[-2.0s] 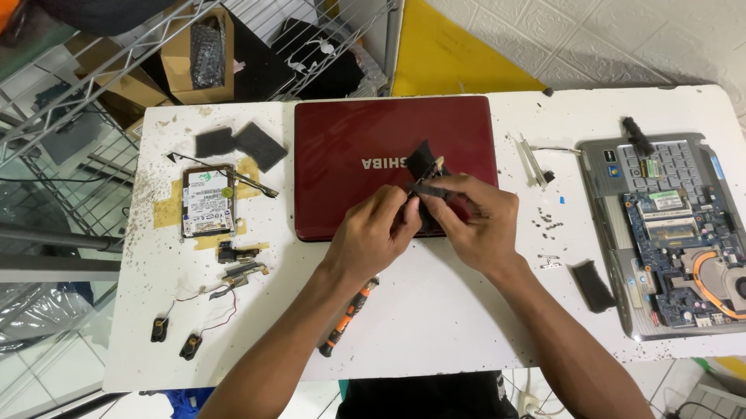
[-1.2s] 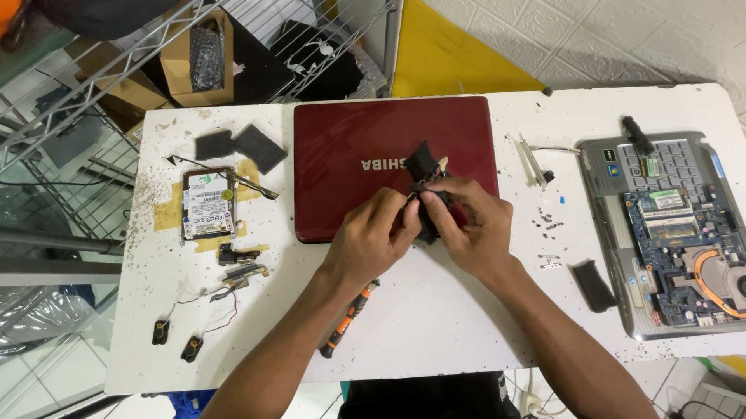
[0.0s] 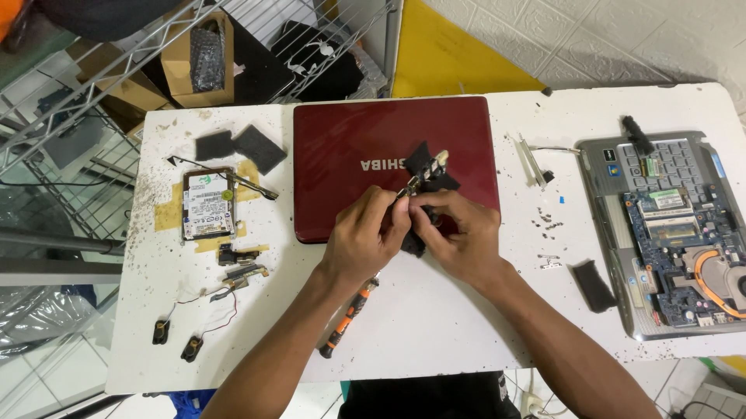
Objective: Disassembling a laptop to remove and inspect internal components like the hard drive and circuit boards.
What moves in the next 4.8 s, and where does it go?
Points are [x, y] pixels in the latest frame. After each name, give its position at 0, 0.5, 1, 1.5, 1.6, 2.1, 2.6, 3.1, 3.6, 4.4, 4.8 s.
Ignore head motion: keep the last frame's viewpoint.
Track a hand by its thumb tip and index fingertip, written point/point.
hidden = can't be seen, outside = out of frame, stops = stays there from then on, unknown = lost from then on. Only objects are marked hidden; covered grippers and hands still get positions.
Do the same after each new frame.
small circuit board with ribbon cable: [421, 178] [431, 178] [417, 177] [399, 181] [399, 182] [380, 176] [377, 180] [377, 179] [374, 183] [371, 183] [367, 184]
black foam piece: [420, 229] [421, 219] [448, 197] [435, 200] [440, 186] [462, 195] [446, 196] [440, 208] [436, 209] [427, 209] [423, 207]
black foam piece: [427, 166] [427, 166] [431, 160] [424, 139] stops
left hand: [409, 200]/[401, 209] [401, 195]/[407, 207] [420, 206]/[419, 218] [418, 218]/[403, 226] [417, 214]/[397, 217] [408, 191]/[404, 177] [406, 184]/[405, 178] [406, 186]/[403, 180] [406, 187]/[403, 186] [404, 187]/[402, 185] [390, 184]/[392, 182]
right hand: [412, 209]/[409, 200] [422, 204]/[422, 194] [430, 189]/[424, 178] [424, 198]/[418, 185] [430, 195]/[435, 168] [449, 186]/[440, 184] [427, 187]/[424, 187] [422, 203]/[419, 198] [421, 199]/[420, 196] [428, 194]/[421, 196] [424, 191]/[419, 193]

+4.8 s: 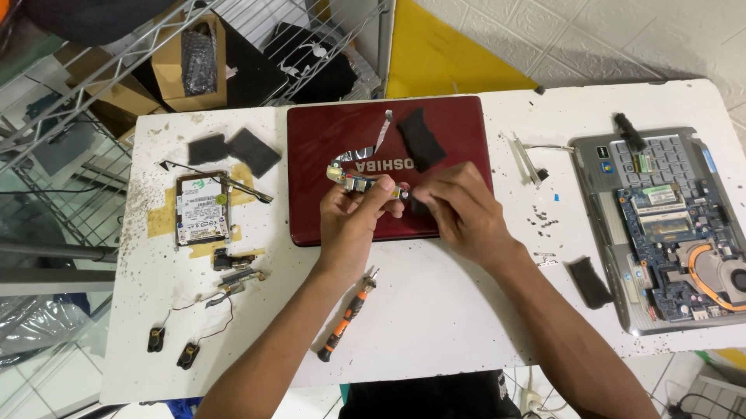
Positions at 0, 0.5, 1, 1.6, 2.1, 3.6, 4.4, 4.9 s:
small circuit board with ribbon cable: [364, 184] [358, 187] [377, 178] [409, 201] [403, 190] [411, 198] stops
black foam piece: [421, 206] [413, 204] [474, 162] [436, 173] [447, 170] [438, 191] [441, 171] [466, 168]
left hand: [387, 184]/[389, 182] [389, 184]/[386, 185] [389, 185]/[399, 194] [415, 213]/[414, 216] [406, 208]/[412, 213] [410, 202]/[409, 237] [396, 197]/[405, 228] [405, 216]/[399, 223]
right hand: [421, 190]/[416, 193] [419, 194]/[413, 197] [479, 160]/[478, 153] [435, 184]/[424, 183] [440, 183]/[425, 183] [443, 192]/[429, 190] [443, 181]/[435, 167] [456, 177]/[457, 162]

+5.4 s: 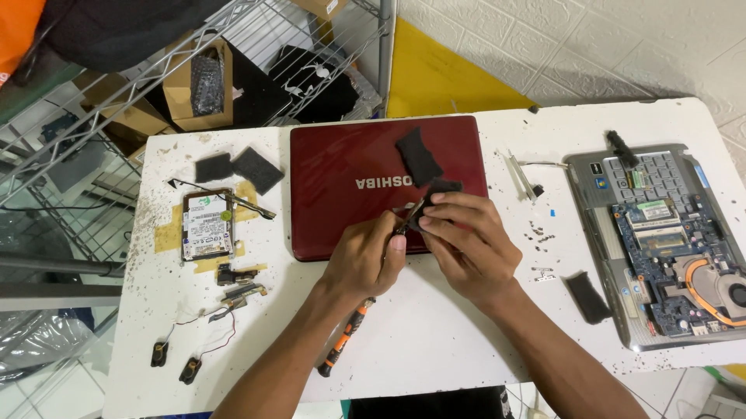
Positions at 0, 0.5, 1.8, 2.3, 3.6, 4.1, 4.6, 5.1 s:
small circuit board with ribbon cable: [406, 221] [407, 224] [402, 210] [399, 216] [403, 206] [405, 209] stops
left hand: [401, 238]/[403, 239] [398, 242]/[401, 243] [388, 218]/[409, 247] [389, 219]/[408, 250] [387, 217]/[408, 237] [391, 226]/[410, 228] stops
right hand: [422, 218]/[421, 221] [421, 219]/[413, 223] [414, 213]/[408, 215] [411, 212]/[406, 214] [406, 220]/[406, 219] [407, 220]/[405, 220] [405, 220]/[405, 221] [403, 226]/[422, 237]

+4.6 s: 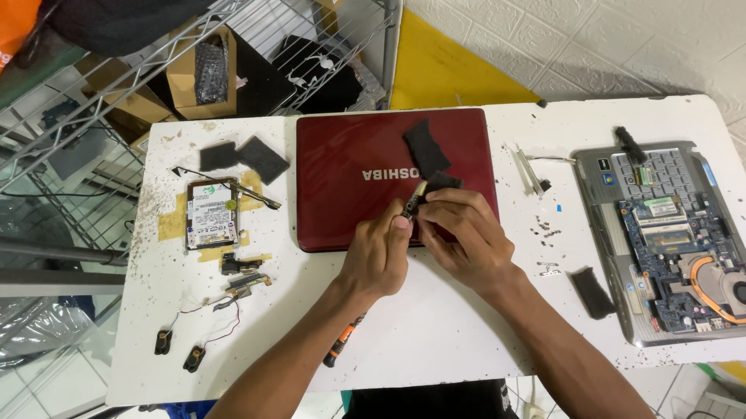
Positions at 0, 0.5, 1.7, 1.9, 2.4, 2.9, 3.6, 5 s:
small circuit board with ribbon cable: [411, 204] [415, 206] [406, 204] [401, 214] [402, 215] [405, 212] [407, 200] [407, 210]
black foam piece: [441, 184] [445, 192] [443, 184] [440, 183] [439, 181] [468, 179] [424, 212] [428, 200]
left hand: [398, 221]/[417, 225] [402, 221]/[422, 228] [393, 207]/[407, 240] [397, 202]/[399, 236] [402, 202]/[400, 236] [402, 200]/[414, 232] [388, 204]/[417, 229] [382, 210]/[409, 246]
right hand: [418, 211]/[419, 212] [416, 216]/[436, 228] [427, 205]/[434, 220] [431, 199]/[426, 203] [426, 209]/[421, 210] [466, 191]/[455, 190] [415, 212]/[411, 212] [417, 218]/[415, 219]

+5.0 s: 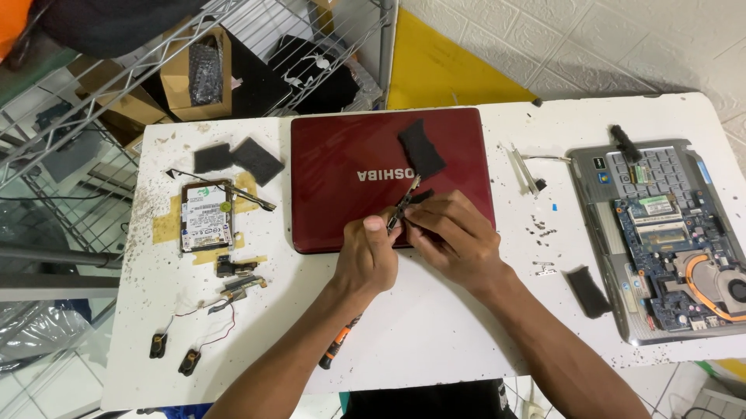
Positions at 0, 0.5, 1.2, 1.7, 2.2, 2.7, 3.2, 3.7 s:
black foam piece: [420, 199] [415, 203] [418, 198] [442, 198] [445, 201] [423, 217] [426, 218] [421, 215]
left hand: [374, 210]/[403, 246] [380, 215]/[404, 245] [379, 213]/[401, 247] [364, 213]/[394, 247] [379, 212]/[402, 244] [388, 222]/[387, 255] [397, 231]/[396, 245] [397, 233]/[392, 247]
right hand: [409, 217]/[407, 219] [409, 218]/[408, 224] [406, 221]/[408, 223] [425, 225]/[423, 219] [428, 232]/[424, 227] [409, 242]/[411, 241] [406, 246]/[408, 243] [406, 239]/[413, 230]

